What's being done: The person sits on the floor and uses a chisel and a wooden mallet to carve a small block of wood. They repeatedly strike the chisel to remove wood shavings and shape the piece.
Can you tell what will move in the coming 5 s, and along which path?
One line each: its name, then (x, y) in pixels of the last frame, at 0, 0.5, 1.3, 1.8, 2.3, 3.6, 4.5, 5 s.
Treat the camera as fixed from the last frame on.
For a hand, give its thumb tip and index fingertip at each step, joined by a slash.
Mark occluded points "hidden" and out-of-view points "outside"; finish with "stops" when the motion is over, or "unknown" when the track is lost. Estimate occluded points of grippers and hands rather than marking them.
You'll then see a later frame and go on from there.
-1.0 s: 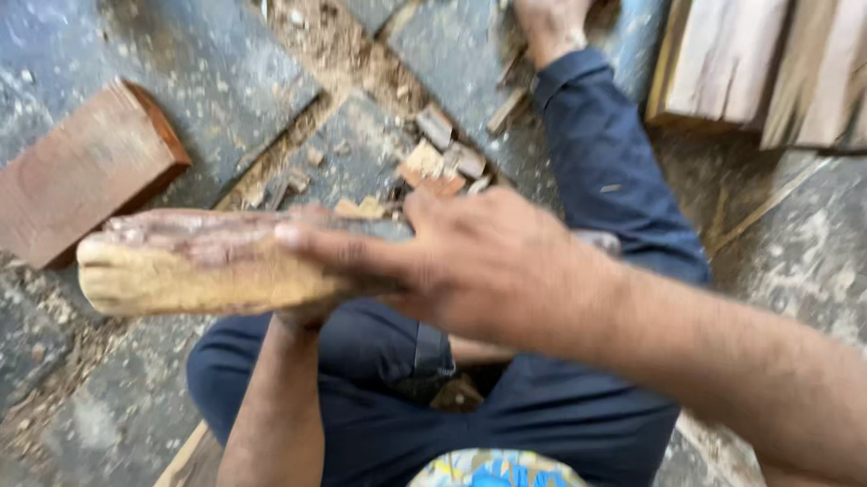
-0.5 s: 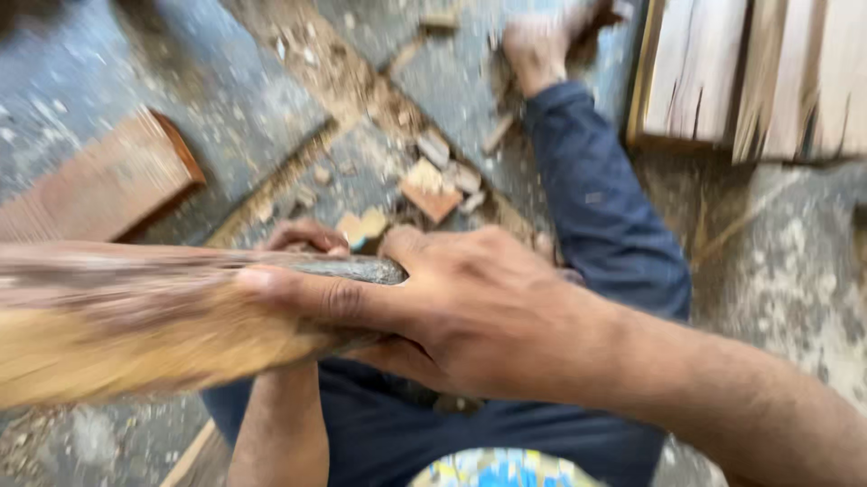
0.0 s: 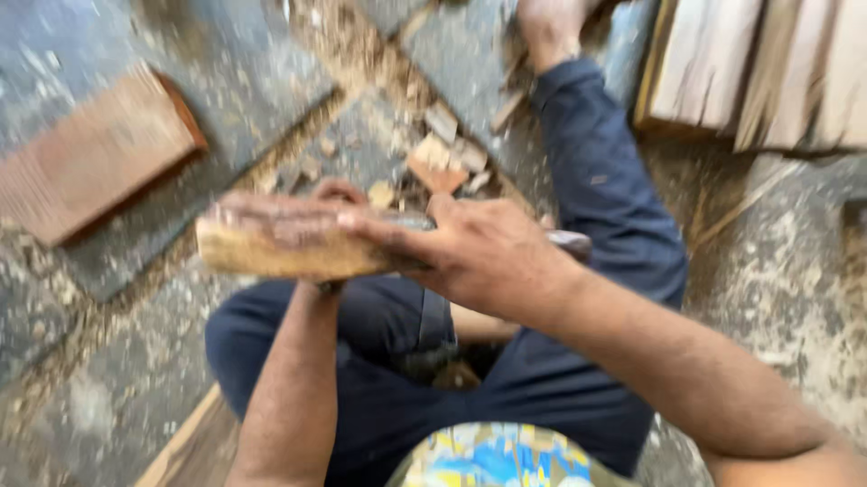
wooden club mallet: (355, 241) (379, 258) (494, 285) (489, 287) (489, 298) (583, 140) (487, 141) (645, 117)
wide chisel with blue blade and dark handle: hidden hidden (324, 191) (289, 206) stops
chisel with pale round wooden handle: hidden (280, 256) (280, 256) (329, 218) (275, 166) (417, 194) (361, 119) (439, 154)
left hand: (344, 253)/(347, 238) (398, 219)/(372, 196) (334, 215)/(333, 169) (320, 226)/(315, 228) (272, 165)/(252, 161) (435, 212)/(428, 204) (401, 169)/(385, 165) (445, 195)/(435, 188)
right hand: (383, 294)/(336, 231) (429, 300)/(414, 227) (488, 296)/(490, 303) (481, 288)/(485, 289) (480, 298)/(484, 292) (560, 230)/(568, 174) (486, 208)/(516, 137) (582, 167)/(568, 130)

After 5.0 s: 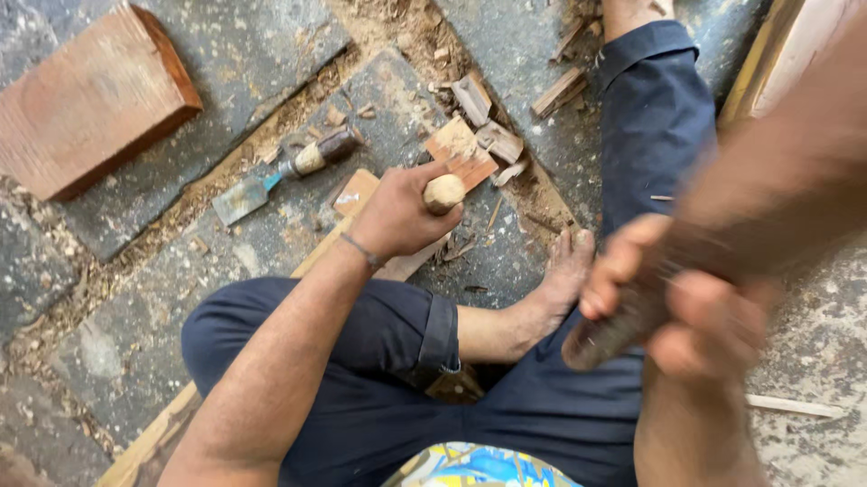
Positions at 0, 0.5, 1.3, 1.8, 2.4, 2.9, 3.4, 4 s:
wooden club mallet: (745, 210) (482, 167) (585, 166) (550, 161) (399, 262) (328, 268) (367, 258) (545, 240)
chisel with pale round wooden handle: (440, 196) (405, 209) (321, 232) (361, 193) (341, 265) (363, 265) (314, 264) (238, 261)
left hand: (459, 209)/(448, 198) (427, 223)/(419, 204) (375, 228)/(347, 199) (412, 202)/(393, 189) (395, 256)/(381, 247) (404, 236)/(389, 213) (430, 269)/(423, 239) (309, 235)/(287, 236)
right hand: (628, 264)/(620, 194) (508, 287)/(525, 205) (558, 247)/(631, 173) (543, 233)/(590, 161) (443, 318)/(429, 220) (413, 370)/(394, 285) (429, 345)/(412, 284) (531, 262)/(550, 226)

